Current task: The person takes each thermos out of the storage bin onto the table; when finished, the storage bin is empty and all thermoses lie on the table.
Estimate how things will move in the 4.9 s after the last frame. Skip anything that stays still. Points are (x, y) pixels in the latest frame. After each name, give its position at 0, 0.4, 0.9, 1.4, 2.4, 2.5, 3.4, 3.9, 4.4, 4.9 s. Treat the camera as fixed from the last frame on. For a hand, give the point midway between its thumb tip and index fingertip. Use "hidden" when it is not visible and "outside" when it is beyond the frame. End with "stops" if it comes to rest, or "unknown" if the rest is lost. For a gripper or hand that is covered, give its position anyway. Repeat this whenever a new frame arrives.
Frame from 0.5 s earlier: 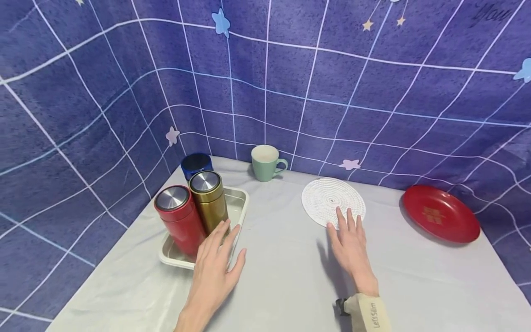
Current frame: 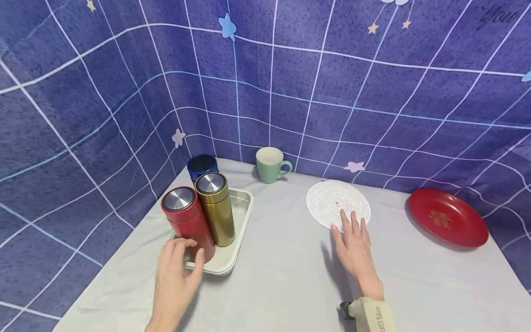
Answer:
left hand: (193, 248) (162, 244) stops
right hand: (332, 218) (332, 218) (333, 217) (332, 214) (285, 205) (279, 204) (233, 200) (214, 199) (207, 201) (209, 200)

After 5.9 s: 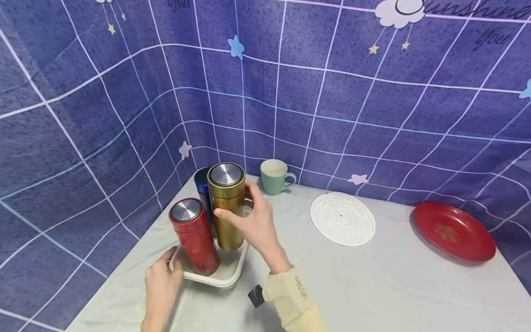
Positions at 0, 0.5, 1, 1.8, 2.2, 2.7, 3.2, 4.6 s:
gold thermos: (227, 206) (239, 201) (260, 202) (309, 216) (339, 223) (366, 234) (367, 235) (369, 238)
right hand: (221, 196) (233, 191) (253, 193) (304, 207) (336, 215) (363, 225) (364, 228) (374, 249)

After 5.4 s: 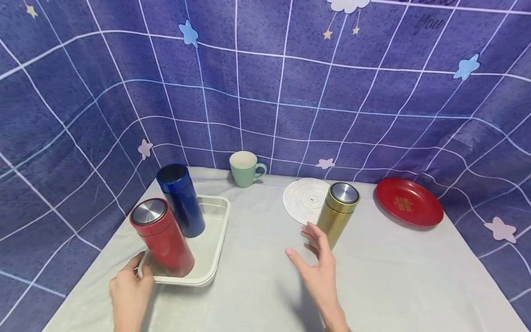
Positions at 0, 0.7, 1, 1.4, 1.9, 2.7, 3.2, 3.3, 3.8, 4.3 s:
red thermos: (163, 238) (163, 238) (163, 238) (163, 238) (163, 238) (164, 237) (168, 230) (170, 228) (200, 216) (244, 211)
right hand: (292, 236) (242, 219) (220, 215) (193, 218) (163, 218) (151, 228) (156, 219) (159, 217) (189, 204) (235, 198)

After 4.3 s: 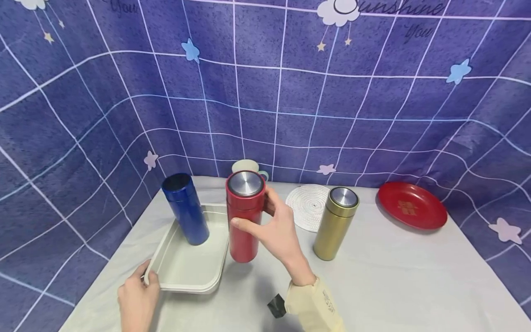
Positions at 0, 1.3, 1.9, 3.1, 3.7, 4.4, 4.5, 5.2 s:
red thermos: (245, 216) (290, 220) stops
right hand: (236, 203) (284, 209) (284, 209) (288, 235) (256, 232) (217, 211) (213, 210) (187, 202)

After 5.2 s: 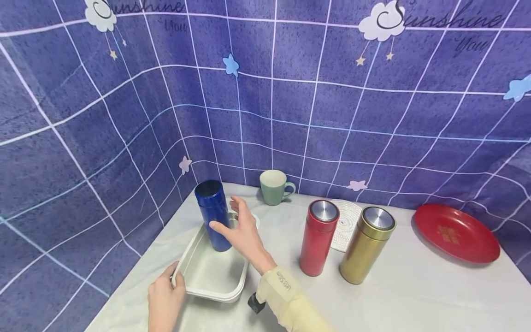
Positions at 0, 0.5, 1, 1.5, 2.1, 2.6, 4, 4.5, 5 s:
blue thermos: (215, 216) (215, 215) (216, 217) (222, 216) (226, 215) (247, 218) (275, 233) stops
right hand: (217, 207) (207, 202) (207, 205) (214, 202) (219, 203) (240, 207) (268, 224) stops

